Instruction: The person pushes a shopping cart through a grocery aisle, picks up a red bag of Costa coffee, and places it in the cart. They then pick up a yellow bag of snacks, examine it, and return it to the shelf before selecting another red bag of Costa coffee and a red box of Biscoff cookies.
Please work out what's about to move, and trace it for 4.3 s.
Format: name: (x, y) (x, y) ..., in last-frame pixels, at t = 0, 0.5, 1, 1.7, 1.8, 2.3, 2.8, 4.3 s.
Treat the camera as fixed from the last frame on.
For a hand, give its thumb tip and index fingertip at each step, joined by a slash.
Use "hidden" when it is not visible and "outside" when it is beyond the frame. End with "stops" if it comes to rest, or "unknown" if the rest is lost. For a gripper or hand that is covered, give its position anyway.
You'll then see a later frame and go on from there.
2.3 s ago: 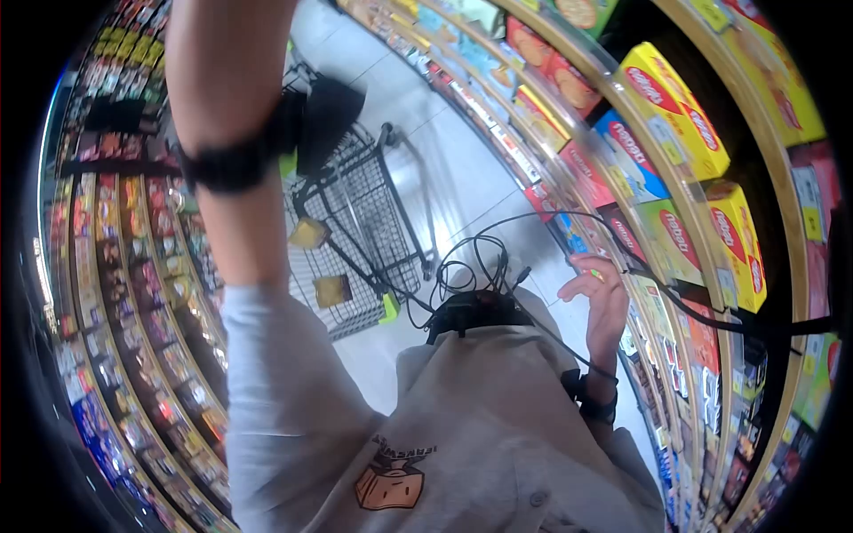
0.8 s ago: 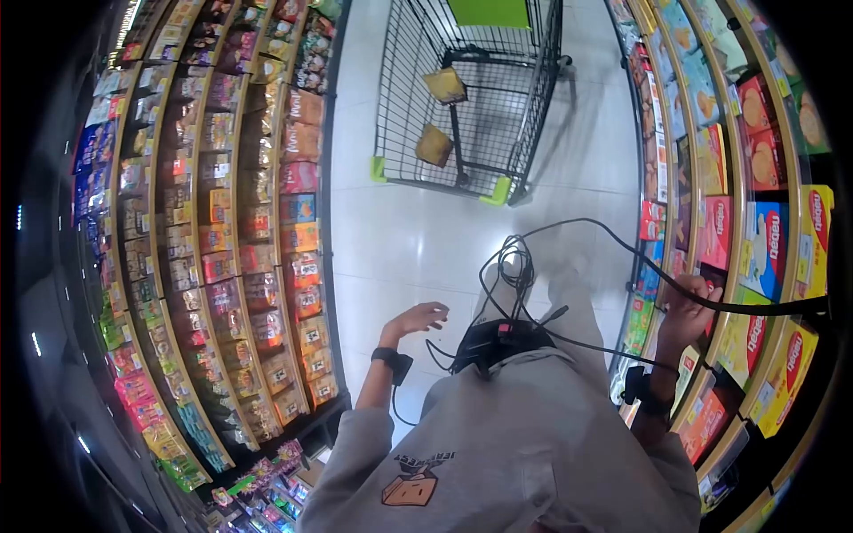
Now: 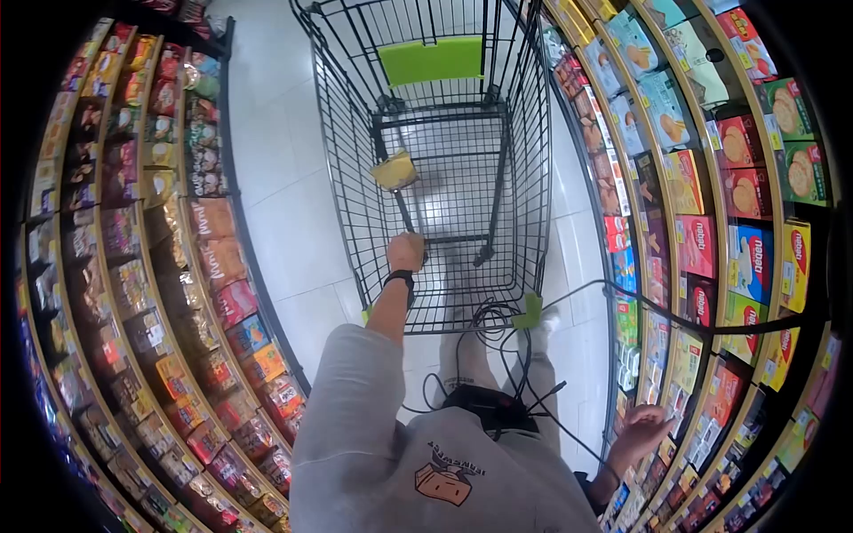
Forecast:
yellow wafer snack bag: (426, 274) (447, 297) (549, 315) (572, 363) (583, 382) (627, 477) (648, 487) (704, 404)
yellow wafer snack bag: (395, 172) (395, 172) (404, 169) (445, 176) (457, 191) (672, 393) (669, 474) (737, 380)
left hand: (421, 241)/(417, 240) (500, 305)/(509, 298) (405, 155)/(416, 164) (426, 192)/(417, 198) (433, 210)/(425, 215) (655, 455)/(643, 448) (667, 491)/(667, 481) (726, 409)/(732, 396)
right hand: (677, 414)/(642, 414) (533, 324)/(531, 299) (572, 351)/(573, 344) (608, 400)/(614, 392) (623, 415)/(625, 409) (666, 486)/(668, 485) (680, 495)/(684, 494) (731, 400)/(732, 394)

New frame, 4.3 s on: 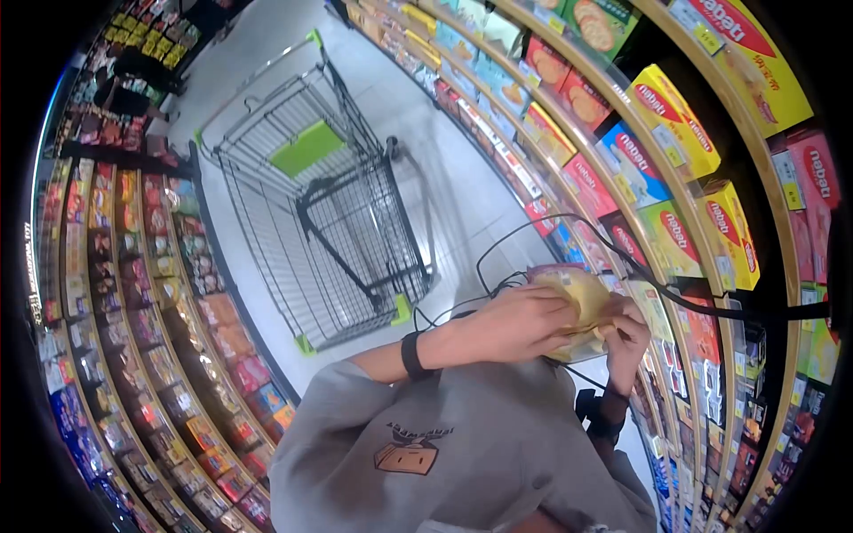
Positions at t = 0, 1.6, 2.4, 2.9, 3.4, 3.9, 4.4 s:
yellow wafer snack bag: (586, 344) (617, 213) (606, 212) (641, 133) (671, 18) hidden hidden
right hand: (593, 325)/(601, 318) (669, 220)/(669, 210) (656, 220)/(655, 210) unknown

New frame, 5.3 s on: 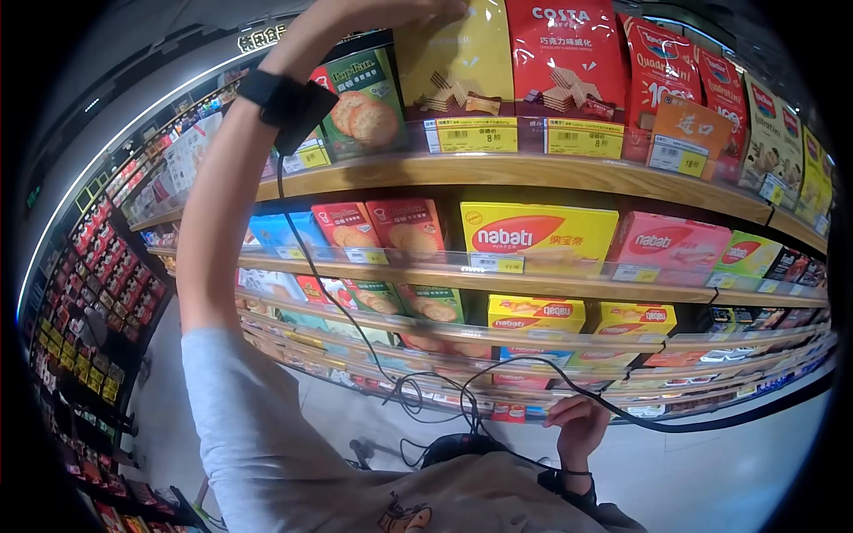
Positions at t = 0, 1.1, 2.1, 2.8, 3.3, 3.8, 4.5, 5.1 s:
yellow wafer snack bag: (456, 67) (444, 54) (444, 54) (444, 54) hidden hidden hidden hidden
left hand: (468, 0)/outside (237, 380)/(249, 370) outside unknown
right hand: (609, 399)/(558, 421) (502, 407)/(472, 410) (626, 396)/(599, 422) (557, 528)/outside outside outside outside (198, 525)/(203, 520)

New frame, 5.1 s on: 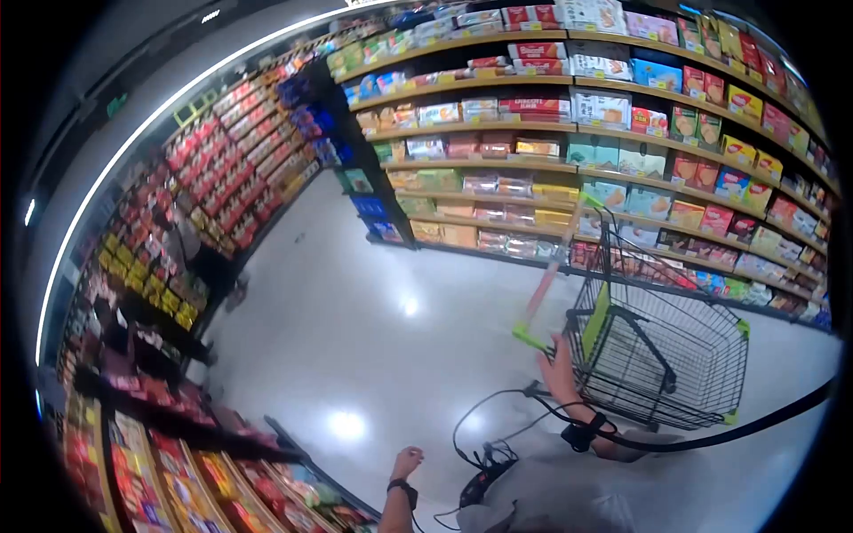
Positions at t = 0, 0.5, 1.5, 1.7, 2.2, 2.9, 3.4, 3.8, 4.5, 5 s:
wire shopping cart with green trim: (653, 340) (648, 329) (664, 366) (655, 364) (660, 359) (665, 354) (665, 354) (668, 359) (662, 349) (668, 347)
left hand: (419, 448)/(421, 447) (495, 289)/(504, 275) (513, 186)/(527, 169) (510, 146)/(522, 133) (490, 62)/(488, 48) (507, 58)/(501, 65) (483, 48)/(480, 44) (483, 48)/(484, 49) (494, 135)/(493, 133) (580, 214)/(586, 213)
right hand: (539, 350)/(552, 335) (513, 314)/(520, 331) (561, 302)/(574, 316) (571, 260)/(576, 281) (580, 243)/(581, 260) (587, 237)/(587, 256) (590, 241)/(589, 258) (594, 246)/(595, 264) (586, 226)/(585, 236) (586, 302)/(583, 319)

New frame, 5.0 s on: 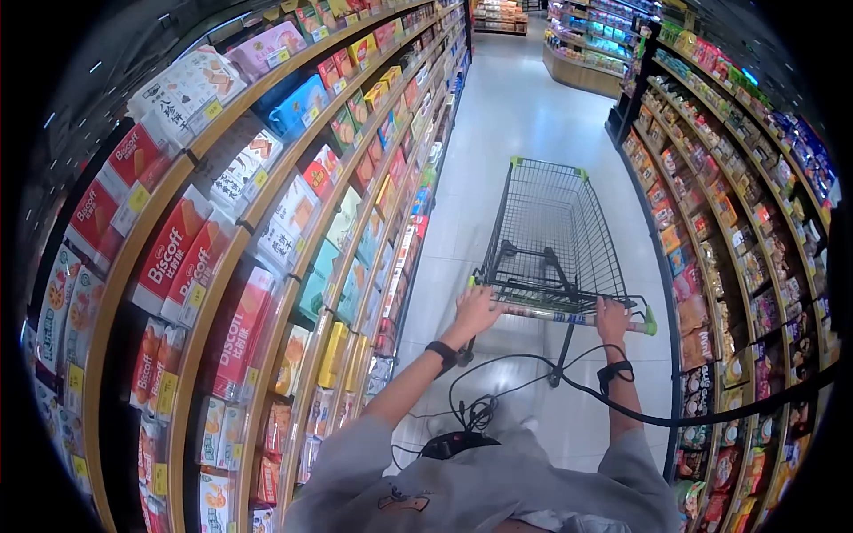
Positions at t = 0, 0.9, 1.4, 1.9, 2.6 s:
wire shopping cart with green trim: (549, 240) (589, 229) (572, 195) (551, 166) (558, 122)
left hand: (500, 301)/(490, 294) (495, 266)/(489, 268) (502, 222)/(496, 227) (507, 177)/(503, 182) (525, 138)/(522, 143)
right hand: (599, 296)/(604, 301) (635, 288)/(642, 286) (629, 246)/(634, 250) (615, 197)/(621, 202) (608, 146)/(611, 150)

